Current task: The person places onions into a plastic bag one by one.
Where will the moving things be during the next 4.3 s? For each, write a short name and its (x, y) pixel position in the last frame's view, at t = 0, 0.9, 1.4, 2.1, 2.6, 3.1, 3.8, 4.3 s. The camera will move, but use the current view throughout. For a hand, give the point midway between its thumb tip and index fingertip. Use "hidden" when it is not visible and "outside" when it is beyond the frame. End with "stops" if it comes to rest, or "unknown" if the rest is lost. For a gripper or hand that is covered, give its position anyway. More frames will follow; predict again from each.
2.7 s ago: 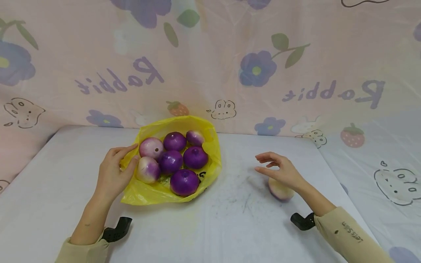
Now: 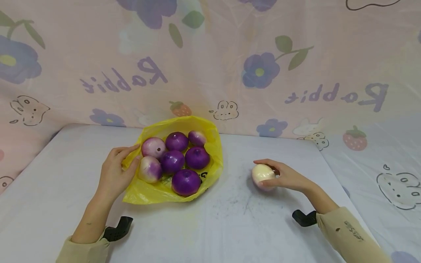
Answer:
white onion with purple tinge: (264, 177) (246, 169) (236, 165) (219, 161) (209, 156) (197, 149) (186, 143) (183, 143)
right hand: (260, 174) (243, 167) (233, 162) (216, 158) (205, 154) (194, 145) (184, 138) (183, 137)

